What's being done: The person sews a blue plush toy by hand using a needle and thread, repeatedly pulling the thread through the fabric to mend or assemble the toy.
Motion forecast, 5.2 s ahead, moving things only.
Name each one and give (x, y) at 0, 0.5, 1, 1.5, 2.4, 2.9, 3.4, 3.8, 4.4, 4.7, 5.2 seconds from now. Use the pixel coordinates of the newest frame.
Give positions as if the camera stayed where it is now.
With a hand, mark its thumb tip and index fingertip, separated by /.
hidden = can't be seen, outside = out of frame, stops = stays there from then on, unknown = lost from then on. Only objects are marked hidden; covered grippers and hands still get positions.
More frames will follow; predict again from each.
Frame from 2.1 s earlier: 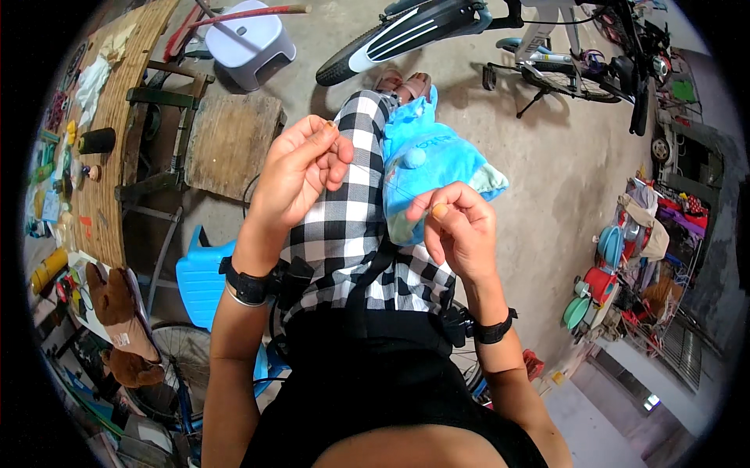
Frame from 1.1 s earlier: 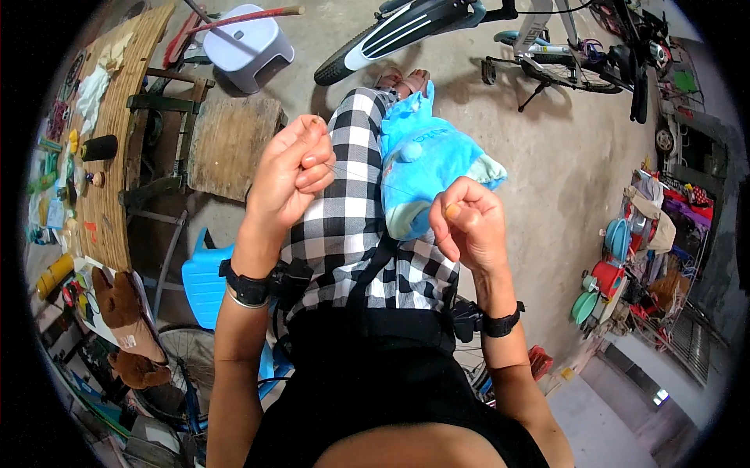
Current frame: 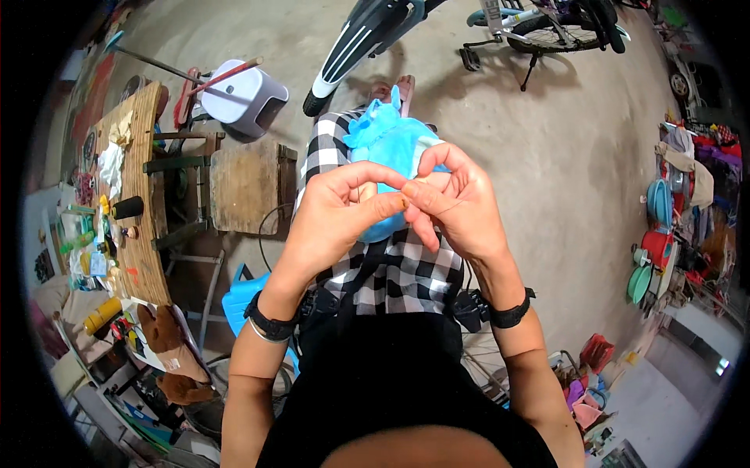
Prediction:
sewing needle with thread: (403, 193) (411, 191) (399, 200) (376, 190) (378, 203) hidden hidden hidden (359, 220) (357, 221) (337, 215)
left hand: (398, 198)/(402, 186) (394, 186)/(393, 188) (388, 191)/(390, 178) (378, 193)/(378, 194) (371, 204)/(372, 205) (385, 208)/(391, 201) (377, 190)/(381, 185) (388, 202)/(388, 197) (384, 206)/(384, 203) (381, 208)/(382, 205) (364, 201)/(365, 198)
right hand: (411, 183)/(418, 173) (431, 194)/(435, 169) (419, 203)/(428, 189) (444, 236)/(456, 189) (412, 216)/(413, 205) (406, 211)/(408, 207) (406, 198)/(402, 199) (402, 185)/(398, 179) (405, 213)/(407, 206) (405, 214)/(414, 210) (407, 215)/(417, 210)

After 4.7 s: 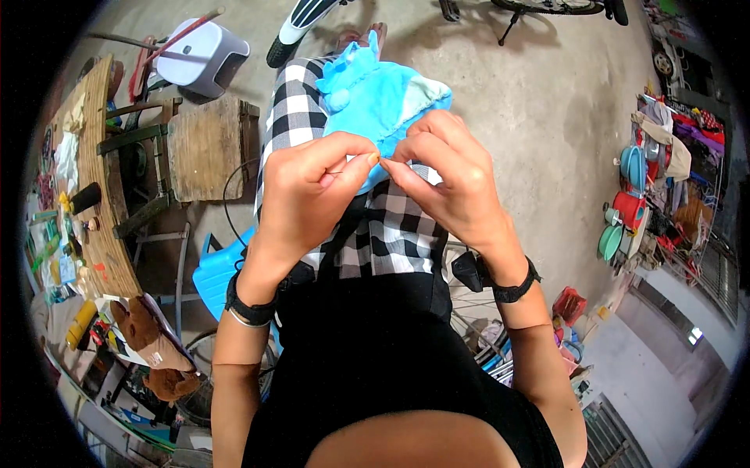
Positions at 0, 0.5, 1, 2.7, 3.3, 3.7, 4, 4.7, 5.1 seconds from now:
sewing needle with thread: (339, 173) (315, 167) (303, 163) (323, 172) (308, 169) (323, 169) (370, 196) (355, 184) (353, 186)
left hand: (367, 157)/(368, 153) (347, 149)/(347, 145) (339, 143)/(339, 141) (357, 155)/(357, 151) (341, 146)/(341, 143) (355, 151)/(355, 148) (393, 179)/(393, 175) (379, 167)/(378, 161) (379, 168)/(378, 164)
right hand: (394, 163)/(407, 158) (397, 164)/(410, 158) (399, 167)/(404, 163) (397, 176)/(413, 170) (398, 172)/(407, 166) (405, 177)/(397, 174) (408, 161)/(402, 147) (397, 180)/(409, 173) (397, 179)/(412, 177)

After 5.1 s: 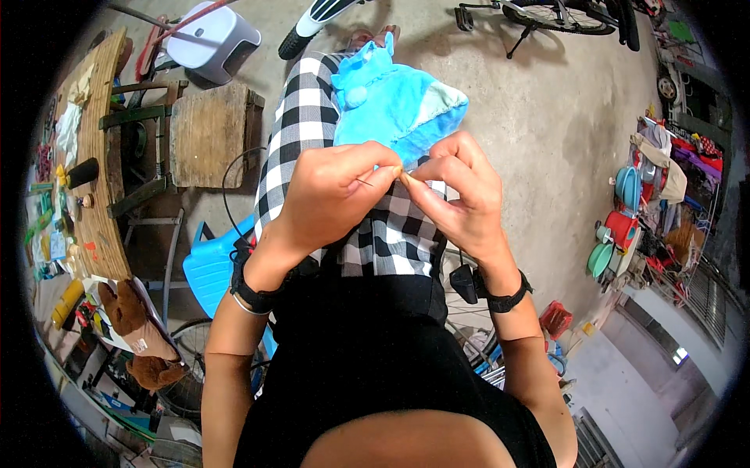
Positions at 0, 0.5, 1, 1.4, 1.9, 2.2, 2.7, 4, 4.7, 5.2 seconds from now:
sewing needle with thread: (367, 184) (341, 169) (330, 163) (340, 164) (390, 211) (370, 196) (371, 194) (342, 175) (306, 153) (371, 151)
left hand: (394, 169)/(394, 164) (372, 154)/(370, 151) (365, 145)/(364, 142) (371, 147)/(371, 144) (409, 193)/(408, 187) (398, 181)/(397, 176) (399, 180)/(398, 176) (372, 158)/(374, 157) (342, 134)/(344, 131) (384, 153)/(386, 88)
right hand: (410, 181)/(426, 180) (412, 181)/(426, 177) (412, 183)/(418, 177) (413, 192)/(413, 191) (421, 167)/(420, 163) (422, 183)/(423, 174) (416, 192)/(423, 184) (419, 187)/(428, 185) (436, 172)/(437, 183) (470, 156)/(469, 158)

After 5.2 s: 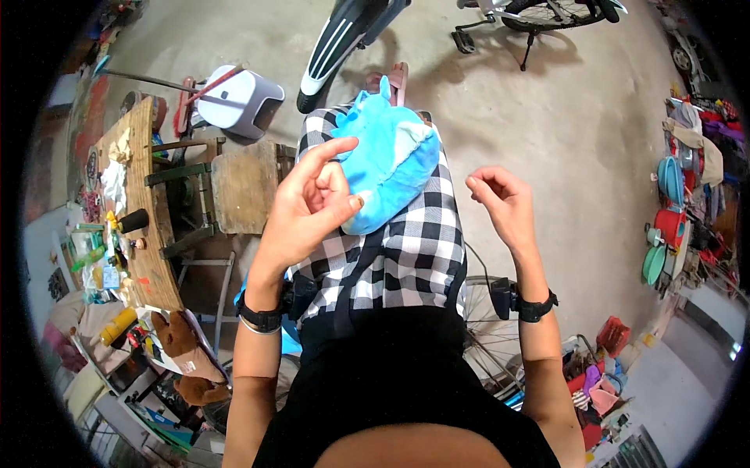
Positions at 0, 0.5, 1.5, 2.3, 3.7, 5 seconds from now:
blue Stitch plush toy: (384, 156) (384, 156) (384, 156) (391, 178) (375, 230) (374, 228)
sewing needle with thread: (349, 201) (373, 193) hidden hidden hidden hidden
left hand: (360, 201)/(355, 143) (372, 194)/(380, 152) (325, 175)/(331, 150) (373, 144)/(364, 142) (372, 197)/(377, 161) (359, 190)/(348, 185)
right hand: (468, 185)/(468, 187) (384, 188)/(383, 186) (522, 115)/(518, 110) (414, 191)/(414, 190) (442, 184)/(444, 174) (424, 176)/(429, 168)

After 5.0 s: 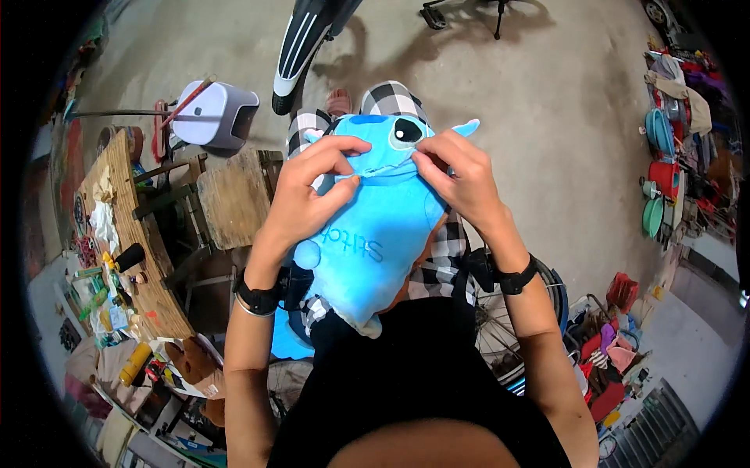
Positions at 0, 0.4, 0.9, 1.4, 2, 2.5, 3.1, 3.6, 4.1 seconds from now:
left hand: (354, 184)/(342, 180) (371, 179)/(368, 158) (379, 174)/(365, 152) (380, 182)/(366, 168) (378, 180)/(363, 166) (375, 167)/(373, 155) (379, 172)/(376, 159) (384, 158)/(379, 153) (385, 147)/(386, 137)
right hand: (418, 159)/(423, 151) (420, 154)/(424, 147) (420, 152)/(426, 146) (414, 156)/(422, 149) (402, 156)/(413, 144) (407, 154)/(420, 145) (408, 149)/(421, 145) stops

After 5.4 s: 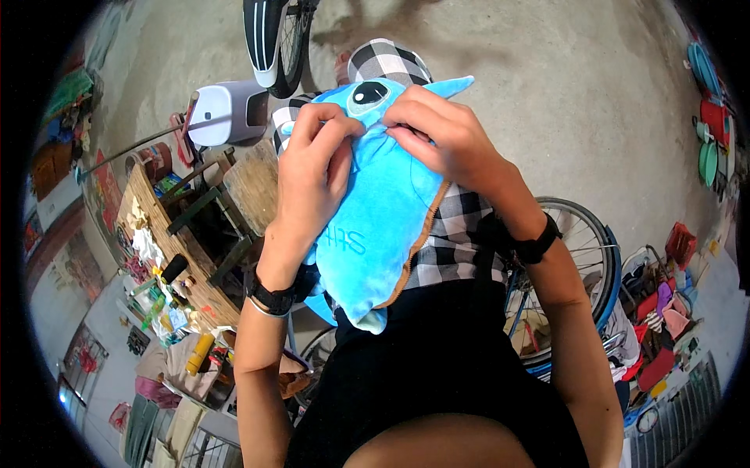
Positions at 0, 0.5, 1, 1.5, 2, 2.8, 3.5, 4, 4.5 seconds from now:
left hand: (346, 139)/(355, 128) (372, 152)/(362, 139) (372, 154)/(361, 141) (374, 154)/(367, 143) (362, 144)/(359, 136) (351, 145)/(354, 134) (373, 151)/(366, 136) (370, 150)/(367, 140) (365, 137)/(360, 131)
right hand: (397, 134)/(393, 122) (399, 136)/(389, 122) (400, 138)/(394, 127) (401, 134)/(396, 121) (393, 122)/(388, 100) (397, 119)/(394, 101) (394, 116)/(391, 99) (396, 120)/(395, 101) (399, 124)/(397, 105)

